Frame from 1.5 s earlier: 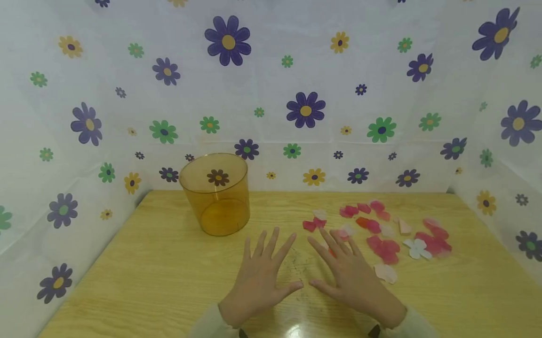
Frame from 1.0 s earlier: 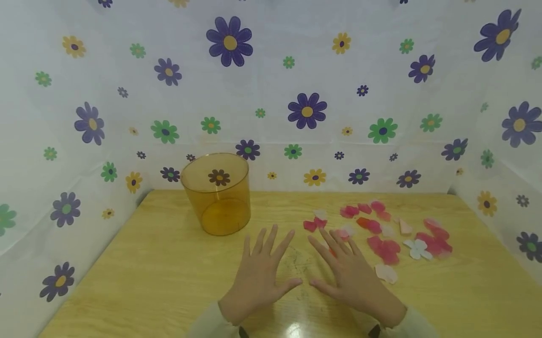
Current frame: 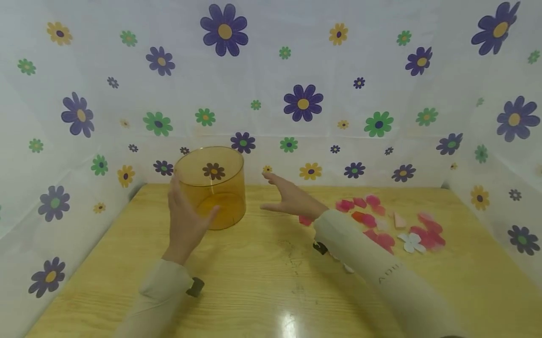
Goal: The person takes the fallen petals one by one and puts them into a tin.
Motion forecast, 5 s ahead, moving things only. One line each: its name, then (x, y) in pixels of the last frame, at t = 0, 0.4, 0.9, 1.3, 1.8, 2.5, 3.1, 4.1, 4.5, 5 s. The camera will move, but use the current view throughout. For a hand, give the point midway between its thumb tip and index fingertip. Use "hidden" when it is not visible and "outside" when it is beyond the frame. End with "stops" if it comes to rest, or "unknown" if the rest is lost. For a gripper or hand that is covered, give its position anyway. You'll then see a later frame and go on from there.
translucent orange plastic tin: (212, 188) (212, 188) (220, 193) (246, 203) (265, 215) (272, 230) (271, 230) (264, 240) stops
left hand: (196, 189) (189, 188) (196, 192) (219, 203) (237, 215) (235, 224) (253, 183) (237, 194) stops
right hand: (254, 188) (233, 185) (236, 189) (261, 203) (282, 216) (292, 226) (294, 222) (339, 203) (352, 212) (355, 215)

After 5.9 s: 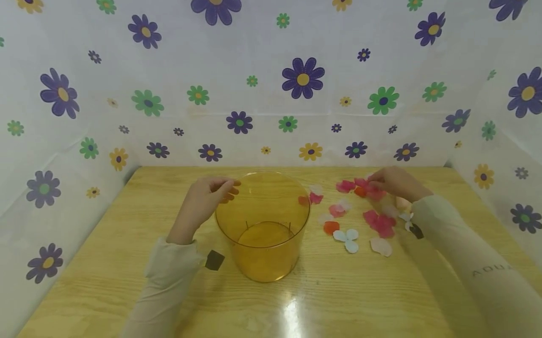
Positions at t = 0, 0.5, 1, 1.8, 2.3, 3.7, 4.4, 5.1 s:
deep pink petal: (374, 185) (374, 185) (304, 171) (265, 236) stops
pale blush petal: (317, 190) (317, 190) (317, 190) (317, 190) (317, 190) (314, 189) (322, 186) (285, 193)
right hand: (354, 184) (353, 184) (295, 173) (266, 213) (275, 184) (303, 187) (311, 181) (277, 189)

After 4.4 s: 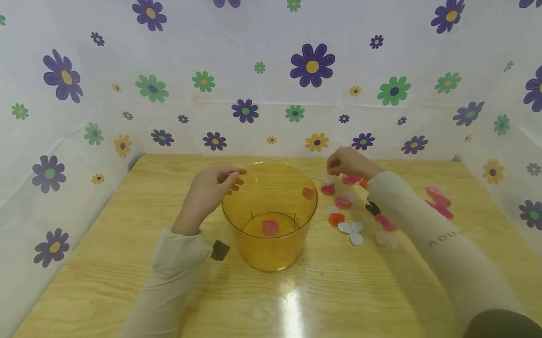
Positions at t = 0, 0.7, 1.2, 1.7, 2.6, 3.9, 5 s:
pale blush petal: (328, 178) (291, 184) (257, 249) stops
rose-red petal: (307, 192) (307, 192) (307, 192) (307, 192) (308, 191) (302, 150) (288, 208)
right hand: (317, 173) (284, 180) (276, 201) (300, 167) (296, 192) (296, 151) (279, 202)

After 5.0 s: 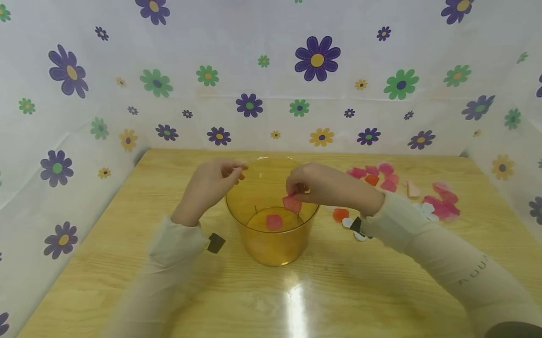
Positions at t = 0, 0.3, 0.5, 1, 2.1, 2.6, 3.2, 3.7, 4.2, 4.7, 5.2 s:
rose-red petal: (292, 204) (292, 204) (292, 203) (281, 239) stops
pale pink petal: (353, 193) (353, 193) (353, 193) (353, 193) (354, 193) (356, 190) (360, 189) (360, 186) (360, 170) (309, 176) (297, 237)
left hand: (239, 170) (235, 171) (233, 172) (233, 170) (228, 178) (227, 178) (227, 178) (227, 179) (228, 178) (231, 173) (233, 171)
right hand: (283, 198) (283, 199) (283, 199) (301, 173) (339, 187) (343, 183) (342, 187) (343, 183) (345, 168) (304, 175) (289, 190)

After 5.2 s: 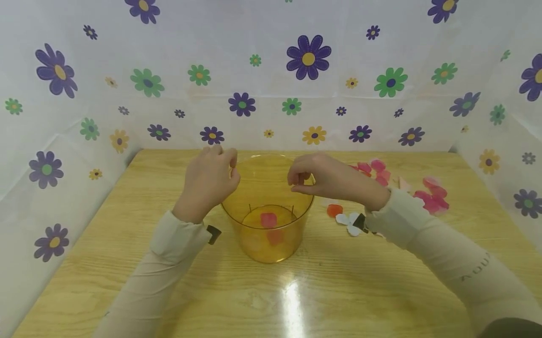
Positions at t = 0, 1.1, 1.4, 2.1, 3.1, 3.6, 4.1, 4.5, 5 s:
coral pink petal: (341, 191) (341, 191) (340, 189) (339, 189) (344, 182) (331, 165) (293, 181) (285, 196) (266, 251)
right hand: (282, 188) (328, 185) (327, 188) (327, 189) (329, 181) (320, 168) (286, 183) (277, 194) (284, 185)

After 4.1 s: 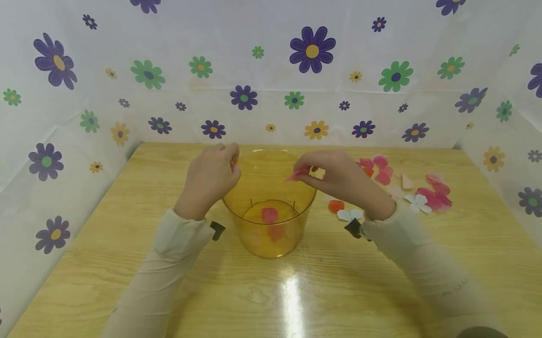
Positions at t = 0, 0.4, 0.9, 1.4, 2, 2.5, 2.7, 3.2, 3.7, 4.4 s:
coral pink petal: (295, 177) (286, 191) (267, 247) stops
translucent whitish petal: (349, 193) (349, 193) (349, 193) (349, 193) (344, 195) (351, 193) (353, 191) (347, 171) (308, 174) (290, 184)
right hand: (288, 178) (279, 189) (286, 181) (327, 181) (328, 194) (336, 192) (339, 193) (332, 172) (299, 176) (281, 186)

